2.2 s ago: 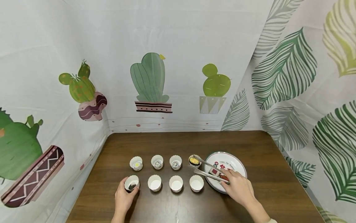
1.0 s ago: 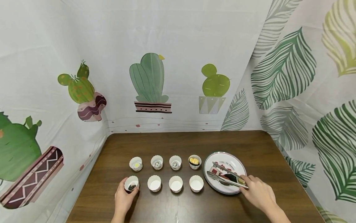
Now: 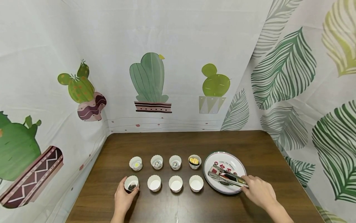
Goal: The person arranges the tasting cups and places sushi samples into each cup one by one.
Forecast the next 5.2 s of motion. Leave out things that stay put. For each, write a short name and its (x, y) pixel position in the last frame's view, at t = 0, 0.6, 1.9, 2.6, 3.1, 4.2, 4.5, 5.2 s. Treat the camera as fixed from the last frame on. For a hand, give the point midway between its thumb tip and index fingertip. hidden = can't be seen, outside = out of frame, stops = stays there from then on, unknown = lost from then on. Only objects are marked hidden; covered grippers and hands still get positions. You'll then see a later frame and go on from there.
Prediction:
metal tongs: (229, 177) (229, 177) (230, 174) (227, 172) (225, 170) (209, 168) (203, 168) (187, 170)
square sushi roll with red center: (214, 171) (214, 171) (215, 168) (213, 165) (210, 164) (194, 162) (188, 163) (172, 166)
left hand: (132, 183) (130, 184) (143, 176) (153, 179) (155, 182) stops
right hand: (244, 184) (244, 184) (245, 181) (242, 179) (240, 177) (223, 173) (218, 173) (202, 174)

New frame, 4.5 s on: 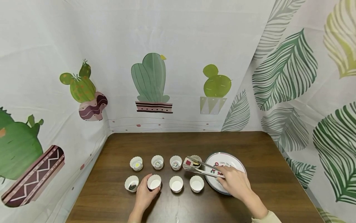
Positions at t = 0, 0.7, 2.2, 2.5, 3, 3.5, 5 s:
metal tongs: (204, 168) (188, 170) (171, 180) (169, 180) (169, 181) (170, 178) (191, 176)
square sushi roll with red center: (189, 164) (173, 167) (156, 178) (154, 179) (154, 180) (154, 182) (154, 182)
right hand: (219, 173) (203, 174) (185, 181) (184, 182) (183, 182) (184, 181) (206, 180)

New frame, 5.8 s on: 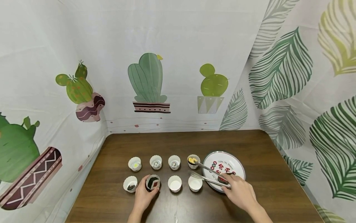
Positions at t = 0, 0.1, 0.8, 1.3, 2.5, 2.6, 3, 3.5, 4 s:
metal tongs: (210, 175) (212, 175) (231, 180) (236, 184) (240, 186) stops
right hand: (224, 182) (228, 183) (245, 188) (251, 192) (256, 196) (255, 196) (256, 196) (256, 195) (256, 193)

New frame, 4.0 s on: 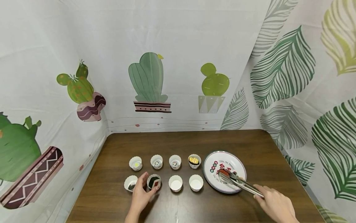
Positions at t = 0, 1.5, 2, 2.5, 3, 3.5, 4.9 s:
metal tongs: (241, 184) (229, 176) (221, 175) (210, 175) (204, 176) (198, 178) (191, 182)
red roe gunkan sushi: (224, 173) (212, 166) (205, 167) (193, 169) (188, 171) (182, 173) (175, 182)
left hand: (153, 181) (176, 180) (178, 182) stops
right hand: (257, 193) (244, 183) (235, 182) (225, 182) (219, 183) (214, 184) (206, 186)

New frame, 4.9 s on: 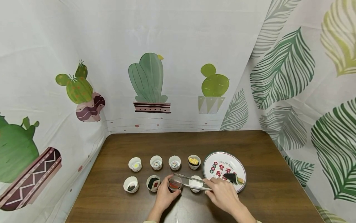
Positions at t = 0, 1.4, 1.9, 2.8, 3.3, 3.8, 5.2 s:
metal tongs: (191, 183) (201, 178) (212, 175) (236, 178) (245, 181) (248, 184) (249, 184)
right hand: (206, 187) (216, 184) (227, 182) (251, 186) (261, 190) (265, 192) (266, 193)

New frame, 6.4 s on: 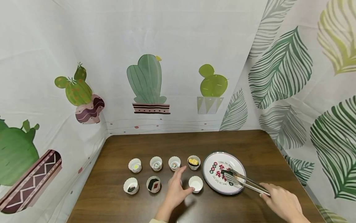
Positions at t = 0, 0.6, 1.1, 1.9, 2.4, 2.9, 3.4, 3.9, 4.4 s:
metal tongs: (247, 182) (244, 181) (241, 180) (230, 181) (223, 182) (218, 182) (215, 181) (214, 181) (217, 179)
seaweed cone hand roll: (230, 175) (227, 173) (224, 173) (213, 175) (205, 179) (202, 179) (201, 180) stops
left hand: (191, 178) (198, 181) stops
right hand: (264, 191) (260, 190) (257, 189) (246, 188) (238, 188) (235, 186) (232, 182) stops

